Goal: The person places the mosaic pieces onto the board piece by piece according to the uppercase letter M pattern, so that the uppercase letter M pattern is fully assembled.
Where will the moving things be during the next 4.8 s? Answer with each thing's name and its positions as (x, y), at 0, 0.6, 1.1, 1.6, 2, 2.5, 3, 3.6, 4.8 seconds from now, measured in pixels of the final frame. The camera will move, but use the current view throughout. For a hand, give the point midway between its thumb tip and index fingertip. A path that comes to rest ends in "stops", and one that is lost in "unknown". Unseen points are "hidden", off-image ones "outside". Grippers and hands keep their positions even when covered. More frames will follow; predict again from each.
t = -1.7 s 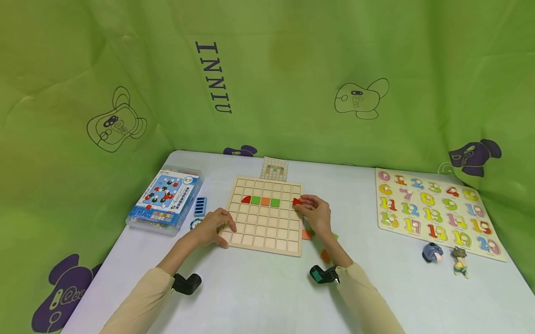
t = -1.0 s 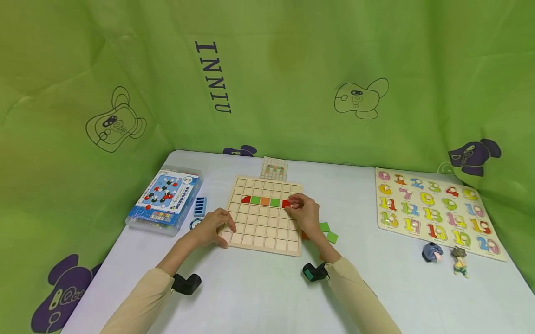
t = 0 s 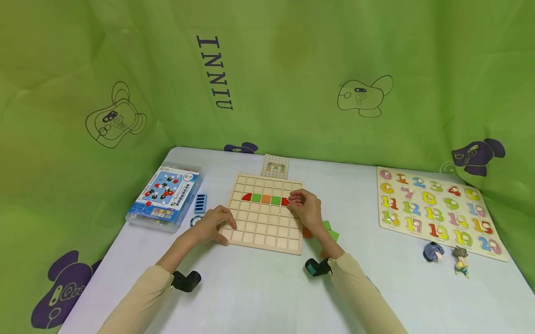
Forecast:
green square tile: (334, 236) (334, 236) (334, 236) (334, 236) (335, 234) (336, 231) (321, 225) (293, 216) (250, 207)
right hand: (288, 201) (312, 202) (337, 218) (336, 238) (338, 237) (341, 234) (326, 227) (297, 218) (252, 207)

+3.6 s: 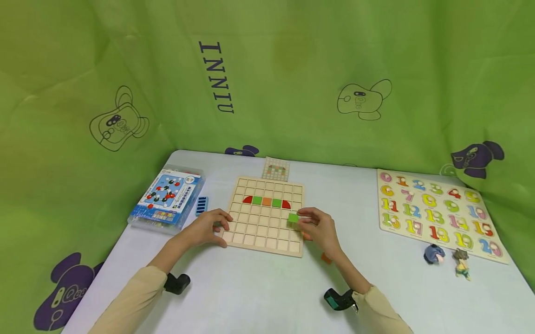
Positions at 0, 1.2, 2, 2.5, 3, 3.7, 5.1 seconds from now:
green square tile: (293, 218) (251, 209) (246, 207) stops
orange square tile: (326, 258) (326, 258) (326, 258) (326, 258) (326, 258) (328, 256) (305, 231)
right hand: (298, 220) (253, 210) (249, 209) (252, 207) (294, 213) (330, 260) (309, 233)

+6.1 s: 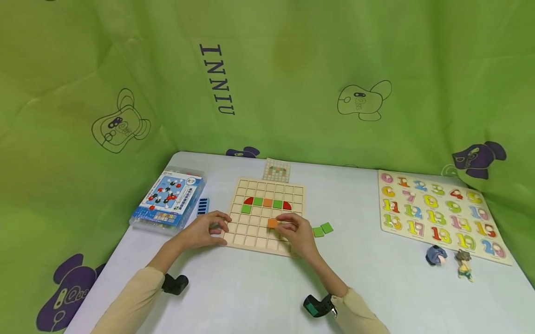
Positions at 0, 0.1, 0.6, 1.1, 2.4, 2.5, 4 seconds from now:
orange square tile: (273, 223) (269, 222) (256, 220) (249, 218) (244, 218) stops
right hand: (276, 226) (272, 225) (259, 221) (251, 220) (250, 220) (252, 220) (333, 227)

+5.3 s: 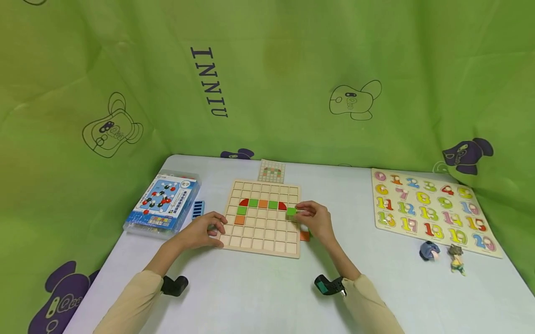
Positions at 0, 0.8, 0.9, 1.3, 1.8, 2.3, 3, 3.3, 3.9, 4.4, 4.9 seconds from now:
green square tile: (292, 212) (269, 213) (268, 213) (263, 212) stops
green square tile: (314, 231) (314, 231) (314, 231) (314, 231) (314, 231) (314, 231) (314, 228) (315, 223) (303, 218) (291, 215) (287, 215)
right hand: (295, 213) (271, 215) (270, 214) (265, 213) (277, 213) (313, 223) (319, 230) (320, 225) (309, 219) (296, 217) (291, 216)

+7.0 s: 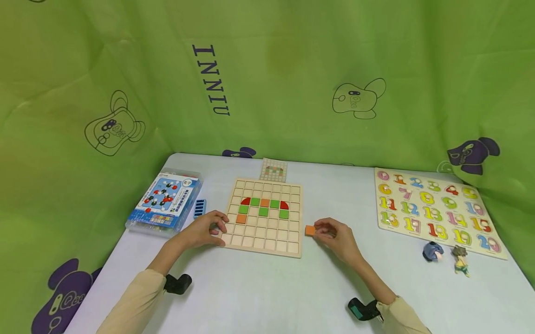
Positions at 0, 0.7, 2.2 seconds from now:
orange square tile: (310, 230) (305, 222) (284, 225)
right hand: (315, 232) (309, 225) (288, 225)

